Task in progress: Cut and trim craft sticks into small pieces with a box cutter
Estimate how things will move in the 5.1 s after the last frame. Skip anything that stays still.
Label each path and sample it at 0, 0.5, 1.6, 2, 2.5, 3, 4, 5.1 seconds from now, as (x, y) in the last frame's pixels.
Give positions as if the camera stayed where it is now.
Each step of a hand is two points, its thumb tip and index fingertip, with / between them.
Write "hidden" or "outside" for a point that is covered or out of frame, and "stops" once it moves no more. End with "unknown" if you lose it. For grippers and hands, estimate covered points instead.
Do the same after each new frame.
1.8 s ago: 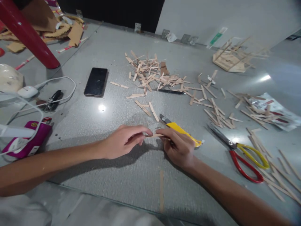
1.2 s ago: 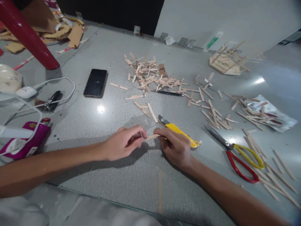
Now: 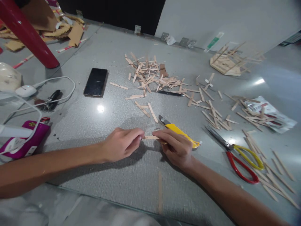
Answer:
wooden craft stick: (150, 137) (147, 133) (141, 134) (142, 133) (143, 132) (144, 131) (145, 130) (161, 149)
left hand: (139, 138)/(143, 140) (139, 131)/(137, 141) (140, 134)/(135, 142) (139, 134)/(135, 142) (139, 133)/(134, 141) (140, 132)/(136, 141) (140, 132)/(136, 141) (147, 149)/(151, 149)
right hand: (163, 137)/(151, 135) (154, 135)/(153, 129) (156, 143)/(144, 134) (155, 140)/(146, 134) (158, 140)/(149, 132) (153, 140)/(147, 134) (155, 142)/(147, 137) (159, 145)/(150, 137)

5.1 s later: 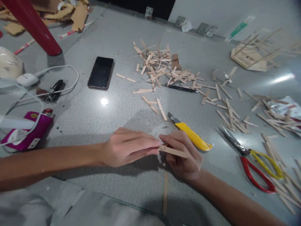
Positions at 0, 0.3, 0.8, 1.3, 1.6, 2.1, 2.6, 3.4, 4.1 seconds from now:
wooden craft stick: (172, 151) (174, 154) (172, 154) (170, 150) (166, 139) (157, 133) (150, 135) stops
thin dark and gold pencil: hidden hidden hidden hidden hidden (186, 133) (182, 137) (177, 143) hidden
left hand: (156, 151)/(160, 151) (156, 152)/(162, 154) (155, 152)/(160, 152) (154, 149)/(159, 148) (152, 139)/(155, 138) (148, 132)/(151, 136) (148, 132)/(146, 137) (147, 131)/(144, 139) (141, 131)/(145, 139)
right hand: (169, 146)/(160, 137) (165, 150)/(157, 141) (166, 147)/(159, 143) (169, 145)/(160, 142) (170, 134)/(160, 136) (178, 130)/(173, 126) (163, 139)/(154, 135) (161, 140)/(154, 136) (158, 134)/(150, 137)

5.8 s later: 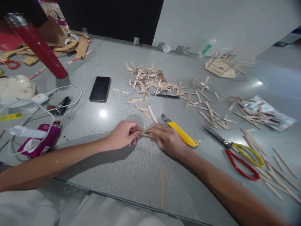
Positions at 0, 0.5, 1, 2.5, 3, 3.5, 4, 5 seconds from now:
left hand: (140, 133)/(139, 137) (149, 137)/(143, 139) (144, 132)/(145, 138) (141, 133)/(135, 144) (140, 134)/(134, 144) (141, 134)/(135, 143) (140, 134)/(135, 143) (141, 137)/(133, 144)
right hand: (151, 134)/(147, 135) (155, 142)/(153, 139) (155, 140)/(154, 139) (155, 141)/(145, 135) (154, 141)/(146, 136) (154, 140)/(148, 135) (153, 141)/(148, 135) (152, 141)/(149, 137)

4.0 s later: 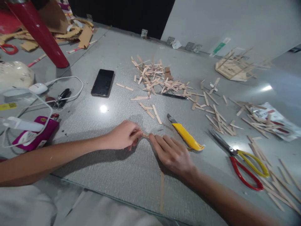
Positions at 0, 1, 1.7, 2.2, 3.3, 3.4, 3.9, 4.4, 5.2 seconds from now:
wooden craft stick: (146, 136) (145, 139) (145, 138) (145, 141) (144, 145) (144, 145) (143, 142) (144, 141) (153, 134)
left hand: (143, 134)/(137, 143) (143, 137)/(134, 144) (144, 135)/(135, 145) (142, 138)/(133, 144) (142, 138)/(132, 145) (142, 138)/(132, 145) (143, 138)/(133, 146) (143, 137)/(133, 146) (146, 131)/(144, 140)
right hand: (156, 142)/(151, 135) (155, 142)/(152, 138) (155, 142)/(149, 136) (153, 143)/(150, 138) (151, 144)/(148, 141) (151, 144)/(149, 141) (153, 144)/(149, 139) (152, 143)/(149, 139) (160, 137)/(156, 130)

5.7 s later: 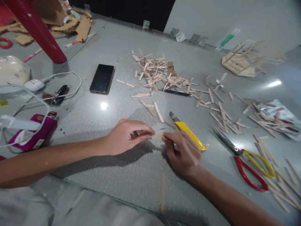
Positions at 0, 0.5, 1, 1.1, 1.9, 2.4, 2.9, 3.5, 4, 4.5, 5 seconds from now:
wooden craft stick: (157, 136) (157, 137) (155, 138) (155, 137) (153, 140) (151, 142) (154, 133) (146, 137) stops
left hand: (151, 136)/(154, 137) (150, 137)/(154, 139) (149, 138)/(149, 141) (149, 137)/(150, 140) (149, 138)/(148, 142) (145, 139)/(145, 143) (148, 134)/(144, 139) (143, 134)/(138, 142) stops
right hand: (165, 138)/(161, 137) (165, 141)/(160, 140) (163, 142)/(158, 141) (162, 141)/(157, 141) (162, 143)/(157, 145) (160, 145)/(155, 147) (165, 135)/(160, 128) (159, 143)/(152, 136) (159, 143)/(152, 136) (157, 143)/(148, 139) (157, 142)/(151, 139)

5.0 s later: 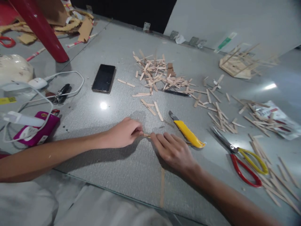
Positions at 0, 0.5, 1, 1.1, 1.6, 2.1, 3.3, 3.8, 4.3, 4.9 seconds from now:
wooden craft stick: (147, 136) (147, 136) (144, 142) (144, 143) (145, 146) (144, 146) (146, 135) stops
left hand: (142, 132)/(138, 139) (143, 132)/(138, 139) (147, 133)/(142, 137) (146, 135)/(141, 139) (147, 138)/(141, 141) (146, 137)/(140, 141) (144, 134)/(141, 137) stops
right hand: (157, 140)/(151, 137) (157, 139)/(151, 135) (155, 144)/(150, 138) (155, 145)/(149, 139) (154, 145)/(149, 140) (153, 145)/(149, 141) (157, 139)/(153, 134) (156, 141)/(152, 135) stops

